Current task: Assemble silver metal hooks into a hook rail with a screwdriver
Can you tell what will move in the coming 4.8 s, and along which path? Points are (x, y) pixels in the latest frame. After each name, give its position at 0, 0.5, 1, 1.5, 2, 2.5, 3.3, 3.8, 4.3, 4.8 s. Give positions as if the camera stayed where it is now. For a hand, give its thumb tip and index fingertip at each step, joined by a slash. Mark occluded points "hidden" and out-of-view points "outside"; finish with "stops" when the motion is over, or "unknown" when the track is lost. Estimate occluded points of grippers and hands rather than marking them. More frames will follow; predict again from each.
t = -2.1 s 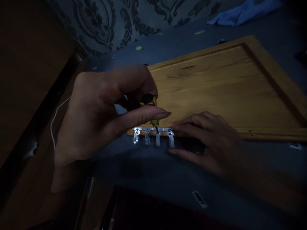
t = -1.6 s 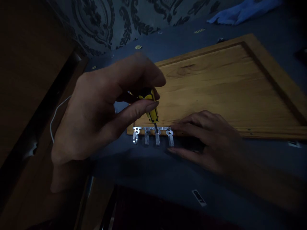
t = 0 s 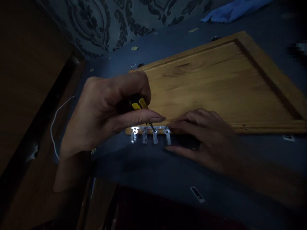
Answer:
yellow and black screwdriver: (143, 110) (142, 111) (148, 107) (146, 105) (144, 108) (144, 108) (145, 109) (150, 111) (148, 111) (152, 119)
left hand: (166, 109)/(148, 110) (150, 116)/(150, 112) (149, 108)/(157, 106) (155, 105)/(153, 93) (158, 112)/(161, 98) (149, 116)/(157, 93) (155, 110)/(157, 103) (163, 112)/(173, 103) (157, 121)/(162, 98) (167, 73)/(159, 90)

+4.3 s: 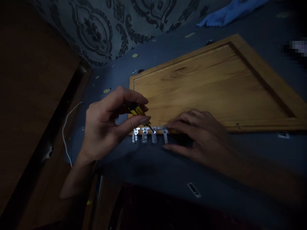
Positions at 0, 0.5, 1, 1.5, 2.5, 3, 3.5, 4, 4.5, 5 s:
yellow and black screwdriver: (141, 114) (143, 120) (148, 126) (130, 101) (139, 112) (142, 117) (145, 117) (121, 108) (135, 116) (137, 116)
left hand: (150, 121)/(150, 103) (150, 85)/(147, 98) unknown

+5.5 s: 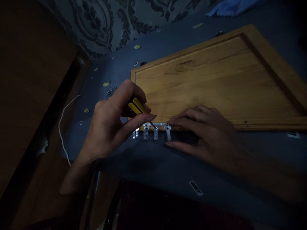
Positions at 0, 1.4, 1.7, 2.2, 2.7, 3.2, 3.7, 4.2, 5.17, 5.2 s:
yellow and black screwdriver: (141, 111) (152, 104) (158, 100) (158, 97) (156, 97) (158, 97) (155, 99) (160, 97) (163, 95) (163, 95)
left hand: (159, 120)/(150, 107) (165, 105)/(162, 99) (171, 98)/(168, 90) (168, 95)/(171, 77) (159, 95)/(160, 73) (157, 98)/(158, 70) (179, 93)/(149, 89) (167, 93)/(181, 73) (171, 98)/(178, 67) (172, 98)/(178, 66)
right hand: (166, 139)/(167, 124) (166, 140)/(167, 125) (165, 139)/(167, 125) (164, 141)/(167, 125) (163, 148)/(167, 126) (164, 145)/(168, 126) (165, 140)/(167, 125) stops

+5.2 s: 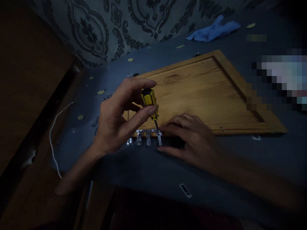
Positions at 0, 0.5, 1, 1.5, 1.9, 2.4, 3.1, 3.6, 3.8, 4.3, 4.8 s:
left hand: (159, 109)/(162, 85) (159, 106)/(162, 84) (159, 106)/(162, 87) (161, 108)/(164, 86) (161, 108)/(164, 84) (159, 109)/(165, 85) (159, 111)/(166, 87) (162, 109)/(161, 86) (160, 108)/(166, 83) (163, 112)/(176, 83) (158, 114)/(171, 84)

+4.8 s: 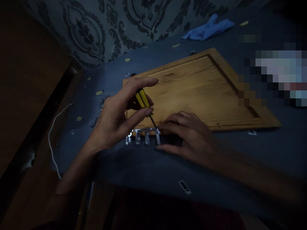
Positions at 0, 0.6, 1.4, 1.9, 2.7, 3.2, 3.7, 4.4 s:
left hand: (155, 112)/(167, 82) (159, 111)/(159, 87) (161, 110)/(160, 87) (160, 107)/(155, 96) (158, 105)/(162, 90) (165, 113)/(164, 89) (169, 106)/(169, 89) (164, 113)/(160, 97)

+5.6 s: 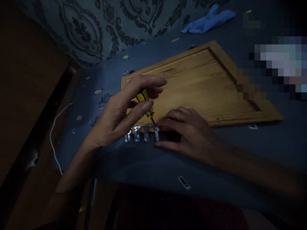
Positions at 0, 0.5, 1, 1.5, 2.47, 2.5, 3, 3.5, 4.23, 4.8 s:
yellow and black screwdriver: (146, 103) (146, 103) (143, 103) (142, 105) (148, 105) (148, 105) (144, 107) (145, 106) (156, 100) (151, 104)
left hand: (158, 103)/(168, 83) (163, 101)/(161, 89) (162, 100)/(149, 99) (154, 97)/(152, 93) (157, 96)/(152, 87) (158, 96)/(152, 88) (153, 102)/(151, 94) (159, 98)/(156, 97) (169, 149)/(155, 124) (166, 146)/(155, 126)
right hand: (154, 140)/(156, 127) (154, 141)/(156, 127) (155, 141)/(156, 126) (154, 140)/(155, 126) (155, 140)/(156, 126) (155, 140)/(156, 126) (154, 144)/(155, 125) (146, 114)/(143, 81) (146, 112)/(149, 78) (145, 102)/(147, 95)

